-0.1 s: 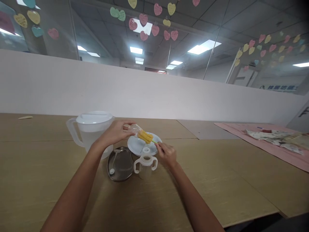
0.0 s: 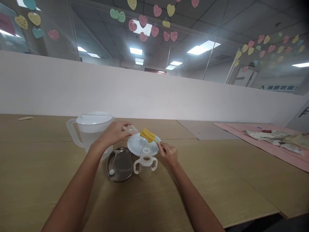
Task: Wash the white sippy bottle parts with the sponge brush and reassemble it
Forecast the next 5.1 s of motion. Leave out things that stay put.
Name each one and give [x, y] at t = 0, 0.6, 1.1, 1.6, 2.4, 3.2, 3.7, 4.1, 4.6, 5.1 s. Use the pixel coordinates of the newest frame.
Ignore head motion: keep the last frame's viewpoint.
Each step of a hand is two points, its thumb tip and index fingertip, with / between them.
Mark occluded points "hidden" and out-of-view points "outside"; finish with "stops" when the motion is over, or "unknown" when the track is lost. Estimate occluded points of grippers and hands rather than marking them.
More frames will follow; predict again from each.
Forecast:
yellow sponge brush with green handle: [155, 140] [158, 139] [160, 137] [161, 136] [161, 136] [158, 139] [158, 140] [156, 142] [157, 140] [157, 140]
clear bottle cap: [131, 130] [124, 150] [125, 153] [126, 156] stops
clear silicone nipple: hidden hidden hidden hidden [142, 139] [140, 133] [140, 130] [140, 133] stops
left hand: [131, 134]/[132, 126] [126, 152]/[129, 145] [143, 140]/[148, 138] [145, 144]/[147, 143] [142, 143]/[145, 140] [144, 132]/[146, 130] [144, 129]/[146, 125] [146, 131]/[146, 130] [145, 129]/[146, 128] [142, 127]/[145, 126]
right hand: [158, 145]/[159, 144] [161, 143]/[162, 144] [164, 141]/[163, 143] [165, 141]/[164, 142] [164, 141]/[164, 143] [160, 144]/[160, 145] stops

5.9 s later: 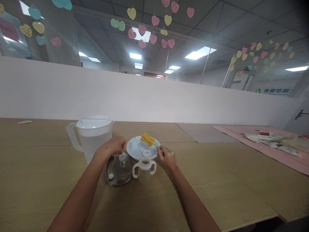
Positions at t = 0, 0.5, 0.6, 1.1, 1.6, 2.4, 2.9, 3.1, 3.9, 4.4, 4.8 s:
yellow sponge brush with green handle: [156, 144] [157, 143] [157, 143] [157, 143] [158, 143] [157, 144] [157, 144] [158, 143] [158, 143] [160, 141] [163, 134]
clear sippy bottle with white handles: [144, 171] [144, 171] [144, 171] [144, 171] [144, 171] [144, 171] [144, 171] [144, 171] [144, 171] [144, 171] [152, 162]
clear silicone nipple: [123, 155] [121, 165] [122, 166] [122, 166] [122, 166] [122, 166] [122, 166] [122, 166] hidden hidden hidden
white screw collar ring: [146, 153] [146, 153] [146, 153] [146, 153] [142, 134] [147, 138] [145, 138] [128, 145] [121, 168] stops
left hand: [120, 154]/[124, 153] [125, 158]/[125, 158] [134, 151]/[132, 154] [148, 156]/[146, 156] [143, 135]/[142, 136] [146, 142]/[148, 134] [142, 140]/[145, 133] [128, 148]/[128, 146] [128, 164]/[125, 163] [149, 176]/[151, 162] [152, 165]/[154, 152]
right hand: [159, 149]/[159, 149] [159, 148]/[159, 149] [160, 148]/[160, 148] [160, 148]/[160, 148] [162, 147]/[161, 147] [159, 149]/[159, 149] [158, 149]/[157, 150] [161, 148]/[160, 148] [162, 149]/[161, 149] [165, 149]/[163, 146] [167, 145]/[166, 138]

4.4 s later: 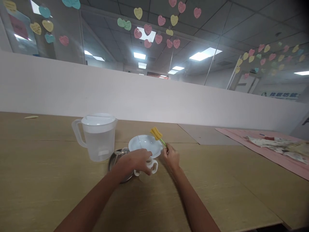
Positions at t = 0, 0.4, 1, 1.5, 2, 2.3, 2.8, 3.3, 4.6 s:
yellow sponge brush with green handle: [162, 140] [166, 134] [160, 143] [154, 145] [153, 145] [153, 145] [152, 145] [162, 143] [166, 152]
clear sippy bottle with white handles: [146, 169] [154, 161] [137, 135] [139, 139] [140, 139] [140, 139] [139, 141] [128, 133] [147, 173]
left hand: [150, 174]/[152, 161] [154, 164]/[156, 150] [146, 141]/[147, 128] [144, 144]/[150, 138] [144, 144]/[151, 140] [143, 143]/[151, 140] [141, 144]/[150, 140] [135, 135]/[141, 135] [134, 150]/[132, 151]
right hand: [167, 149]/[165, 145] [169, 145]/[168, 137] [165, 146]/[167, 154] [157, 148]/[161, 150] [155, 147]/[158, 151] [155, 147]/[158, 152] [154, 147]/[158, 151] [168, 146]/[170, 151] [163, 141]/[162, 145]

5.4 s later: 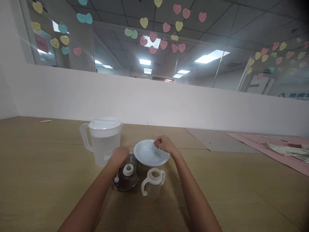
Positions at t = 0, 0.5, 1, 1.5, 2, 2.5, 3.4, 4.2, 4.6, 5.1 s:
clear sippy bottle with white handles: [154, 184] [154, 184] [154, 184] [154, 184] [154, 184] [154, 184] [154, 184] [154, 184] [154, 184] [148, 180]
clear straw with white weight: [118, 173] [149, 135] [150, 133] [152, 137] [153, 134] [153, 135] [150, 146] [152, 138] [156, 139] [155, 140]
thin wire straw brush: [153, 137] [177, 108] [171, 115] hidden [160, 129] [160, 129] [190, 130] hidden hidden hidden
left hand: [127, 159]/[127, 160] [148, 138]/[150, 136] [153, 136]/[155, 133] [153, 139]/[156, 142] [153, 136]/[155, 139] [156, 137]/[159, 138] [155, 146]/[159, 146] [153, 138]/[157, 140] [157, 151]/[150, 159] [151, 179]/[160, 170]
right hand: [159, 145]/[154, 145] [157, 130]/[156, 127] [155, 131]/[154, 130] [175, 118]/[165, 130] [158, 125]/[153, 133] [161, 124]/[154, 127] [206, 126]/[202, 129] [155, 143]/[150, 138] [155, 141]/[154, 141] [155, 160]/[155, 159]

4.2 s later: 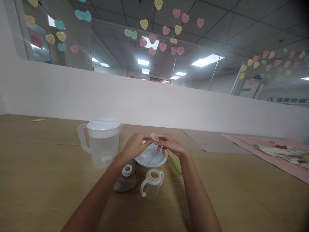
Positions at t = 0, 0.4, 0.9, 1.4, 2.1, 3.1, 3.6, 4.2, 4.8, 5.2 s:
clear sippy bottle with white handles: [153, 184] [153, 184] [148, 181] stops
clear silicone nipple: hidden hidden hidden hidden hidden hidden [156, 138] [160, 132] [157, 147] hidden
white screw collar ring: [127, 170] [127, 170] [127, 170] [127, 170] [128, 158] [155, 139] [161, 139] [164, 135] [159, 153] [155, 157]
clear straw with white weight: [153, 139] [156, 141] [155, 141] [154, 142] [149, 155] [148, 181] stops
left hand: [153, 140]/[156, 141] [157, 152]/[150, 160] [151, 179]/[159, 171] [127, 164]/[128, 162] [126, 156]/[130, 156] [151, 137]/[153, 139] [153, 136]/[154, 140] [151, 160]/[151, 162] [156, 165]/[156, 164] [148, 167]/[150, 169]
right hand: [154, 144]/[150, 140] [154, 142]/[153, 142] [154, 160]/[153, 160] [155, 136]/[155, 143] [144, 148]/[146, 153] [149, 147]/[145, 130] [153, 147]/[148, 132] [159, 134]/[162, 136] [155, 151]/[155, 150] [151, 158]/[152, 156]

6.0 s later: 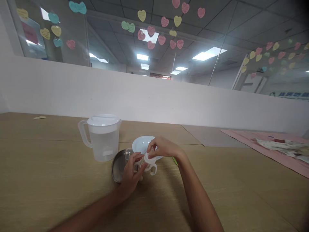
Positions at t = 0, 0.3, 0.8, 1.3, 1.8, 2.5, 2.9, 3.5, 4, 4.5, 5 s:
clear bottle cap: [128, 154] [128, 154] [128, 154] [128, 154] [128, 154] [128, 154] [128, 154] [127, 155] [153, 161] [151, 162] [151, 163]
white screw collar ring: [150, 159] [147, 164] [148, 164] [149, 166] [149, 166] [149, 167] [150, 163] stops
left hand: [145, 164]/[141, 155] [150, 173]/[144, 155] [151, 175]/[148, 159] [151, 176]/[149, 161] [152, 178]/[150, 162] [153, 177]/[149, 159] [143, 164]/[139, 149] [128, 154]/[126, 151] [152, 162]/[151, 152] stops
right hand: [150, 158]/[148, 155] [147, 161]/[143, 161] [152, 160]/[143, 163] [158, 157]/[146, 166] [157, 159]/[140, 163] [148, 155]/[146, 154] [159, 138]/[158, 143] [171, 157]/[172, 156] stops

